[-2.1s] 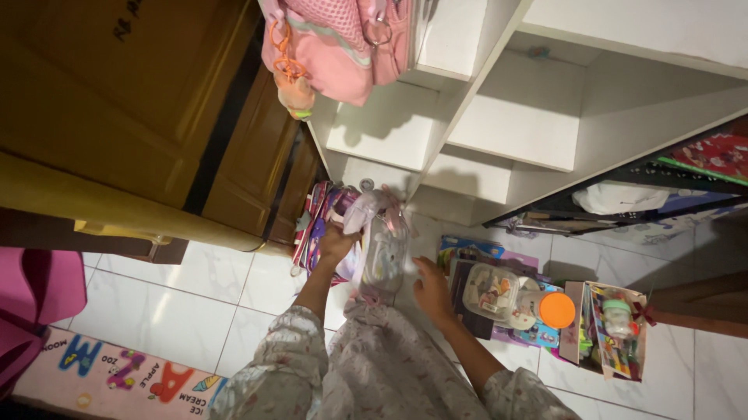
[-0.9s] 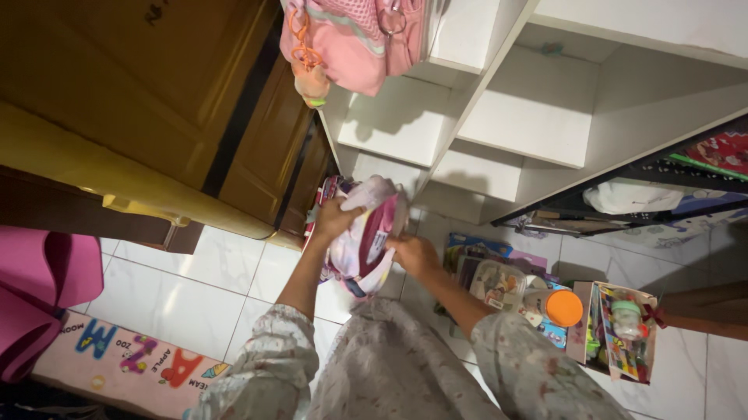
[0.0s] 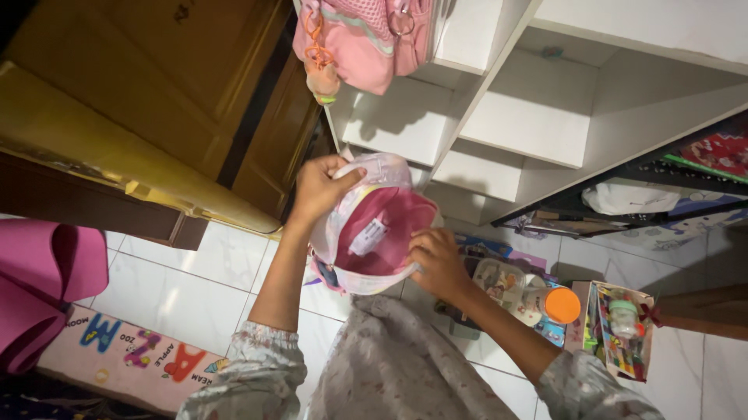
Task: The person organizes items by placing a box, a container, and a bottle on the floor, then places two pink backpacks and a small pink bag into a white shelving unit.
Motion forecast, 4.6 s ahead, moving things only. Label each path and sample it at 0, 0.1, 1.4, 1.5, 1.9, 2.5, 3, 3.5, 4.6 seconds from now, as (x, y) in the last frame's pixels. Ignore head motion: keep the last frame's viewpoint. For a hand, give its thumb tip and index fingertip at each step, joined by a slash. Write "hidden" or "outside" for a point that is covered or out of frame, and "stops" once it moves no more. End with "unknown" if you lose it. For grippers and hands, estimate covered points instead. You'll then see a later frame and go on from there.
pastel pink bunny backpack: (374, 228) (373, 222) (378, 211) (379, 207) (378, 203) (386, 183) (417, 178) (436, 159) (437, 191)
left hand: (363, 173)/(354, 181) (363, 166)/(353, 175) (353, 125)/(344, 138) (352, 120)/(341, 135) (357, 113)/(343, 129) (358, 111)/(343, 127) (356, 111)/(342, 105) (461, 219)/(444, 216) (456, 216)/(446, 207)
right hand: (410, 266)/(412, 261) (410, 269)/(412, 265) (446, 195)/(444, 190) (446, 192)/(445, 192) (453, 190)/(449, 195) (458, 217)/(458, 214) (502, 201)/(503, 209) (501, 203)/(503, 217) (490, 198)/(486, 172)

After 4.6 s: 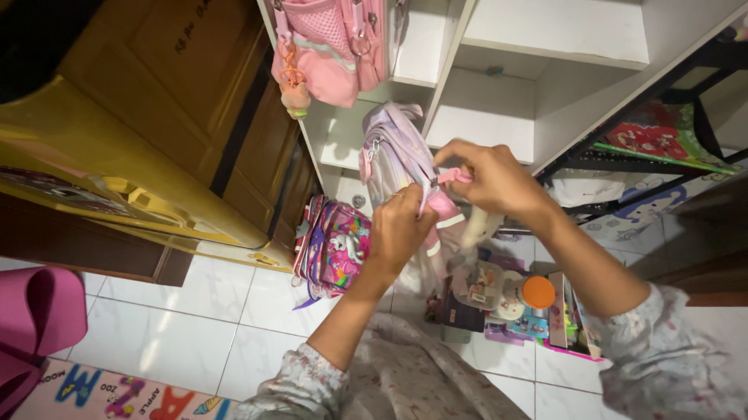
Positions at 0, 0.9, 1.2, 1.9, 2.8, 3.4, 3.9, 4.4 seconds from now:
pastel pink bunny backpack: (409, 187) (402, 216) (392, 211) (390, 208) (386, 208) (391, 238) (398, 230) (398, 226)
left hand: (427, 206)/(418, 199) (396, 204)/(386, 184) (401, 202)/(380, 190) (392, 214)/(378, 204) (393, 223)/(367, 216) (392, 195)/(383, 202) (394, 204)/(386, 217) (399, 227)/(382, 242)
right hand: (453, 187)/(447, 167) (408, 176)/(419, 173) (400, 181)/(406, 182) (399, 159)/(404, 154) (393, 163)/(400, 164) (396, 173)/(405, 171) (410, 149)/(423, 147) (414, 137)/(421, 134)

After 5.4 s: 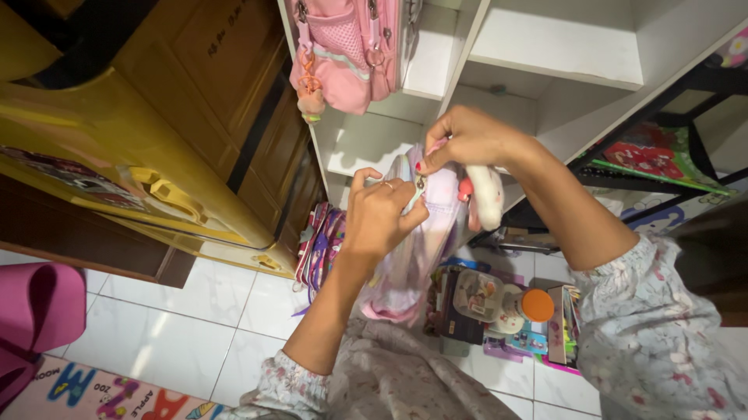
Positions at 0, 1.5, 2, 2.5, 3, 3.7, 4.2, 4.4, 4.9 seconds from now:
pastel pink bunny backpack: (411, 233) (415, 238) (419, 238) (421, 233) (422, 234) (422, 235) (421, 232) (417, 227) (409, 210)
left hand: (421, 199)/(410, 199) (420, 196)/(396, 198) (421, 194)/(407, 194) (420, 202)/(407, 208) (414, 205)/(397, 216) (414, 183)/(401, 201) (410, 178)/(404, 195) (409, 176)/(404, 190) (427, 160)/(427, 175)
right hand: (425, 172)/(432, 168) (417, 178)/(427, 176) (424, 173)/(432, 174) (436, 152)/(444, 153) (436, 152)/(439, 154) (433, 157)/(425, 150) (438, 176)/(436, 149) (427, 218)/(452, 154) (444, 194)/(452, 131)

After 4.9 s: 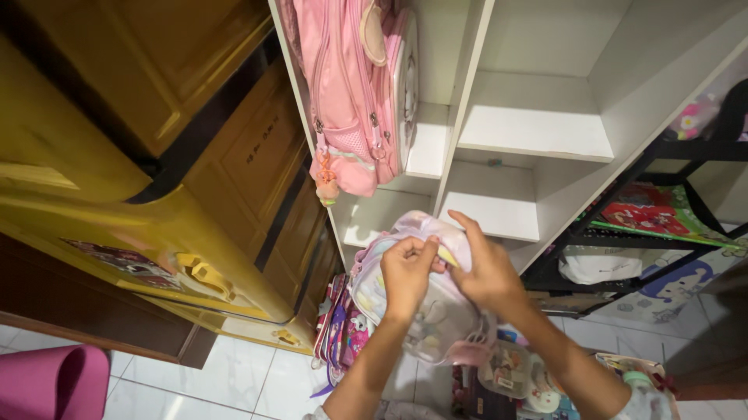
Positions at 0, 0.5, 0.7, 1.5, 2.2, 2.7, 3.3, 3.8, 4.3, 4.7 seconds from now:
pastel pink bunny backpack: (423, 286) (448, 254) (445, 256) (371, 224) (391, 158) (380, 144) (364, 139) (380, 135) (392, 123) (397, 120)
left hand: (435, 240)/(437, 253) (420, 277)/(383, 182) (413, 259)/(386, 187) (355, 242)/(309, 198) (401, 199)/(342, 168) (384, 182)/(328, 153) (367, 185)/(302, 152) (391, 155)/(335, 131) (405, 105)/(354, 75) (410, 93)/(358, 67)
right hand: (453, 270)/(455, 214) (478, 220)/(460, 162) (467, 203)/(447, 148) (478, 195)/(491, 165) (475, 218)/(448, 207) (448, 210)/(416, 202) (437, 206)/(410, 199) (439, 194)/(413, 187) (441, 180)/(410, 174) (432, 195)/(402, 190)

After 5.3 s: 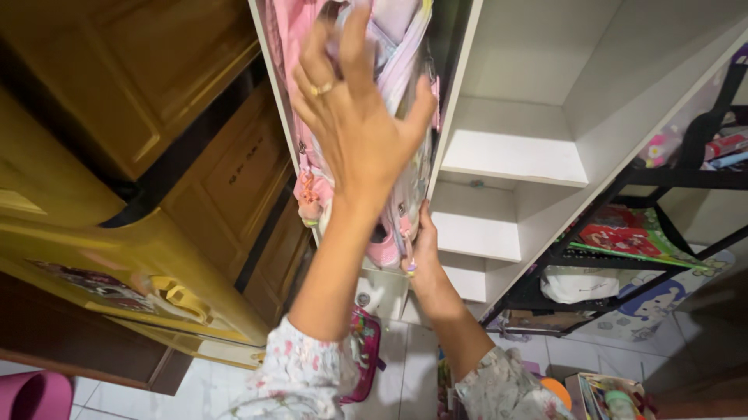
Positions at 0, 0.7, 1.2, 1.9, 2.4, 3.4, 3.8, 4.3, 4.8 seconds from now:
pastel pink bunny backpack: (395, 134) (402, 136) (396, 123) (398, 113) (410, 111) (395, 118) (404, 110) (405, 102) (406, 113)
left hand: (421, 81)/(358, 19) (445, 59)/(401, 6) (431, 42)/(380, 2) (424, 162)/(371, 111) (445, 183)/(392, 129) (376, 197)/(358, 163) (401, 187)/(382, 141) (407, 183)/(386, 150) (370, 213)/(313, 189)
right hand: (425, 202)/(401, 197) (420, 204)/(393, 197) (412, 189)/(385, 185) (421, 180)/(394, 168) (436, 193)/(394, 186) (416, 218)/(407, 207) (416, 205)/(411, 191) (422, 191)/(411, 183) (431, 222)/(461, 205)

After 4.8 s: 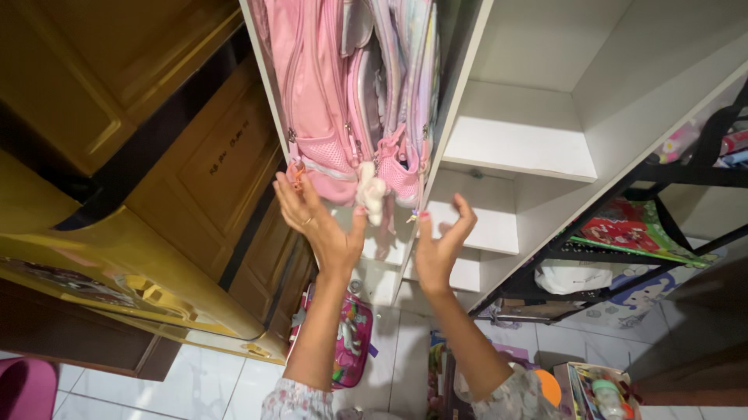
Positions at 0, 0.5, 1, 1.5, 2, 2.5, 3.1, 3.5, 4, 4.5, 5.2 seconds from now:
left hand: (361, 205)/(301, 179) (378, 188)/(333, 151) (380, 182)/(329, 145) (355, 199)/(332, 163) (381, 247)/(379, 240) (394, 203)/(393, 203) (392, 186)/(394, 180) (388, 180)/(388, 165) (403, 174)/(395, 161) (412, 175)/(400, 161) (409, 175)/(391, 157)
right hand: (426, 216)/(457, 198) (393, 207)/(412, 173) (392, 201)/(406, 166) (408, 222)/(412, 189) (396, 245)/(398, 237) (390, 208)/(388, 209) (416, 201)/(408, 203) (395, 187)/(392, 170) (378, 194)/(372, 181) (387, 200)/(386, 185) (375, 192)/(379, 170)

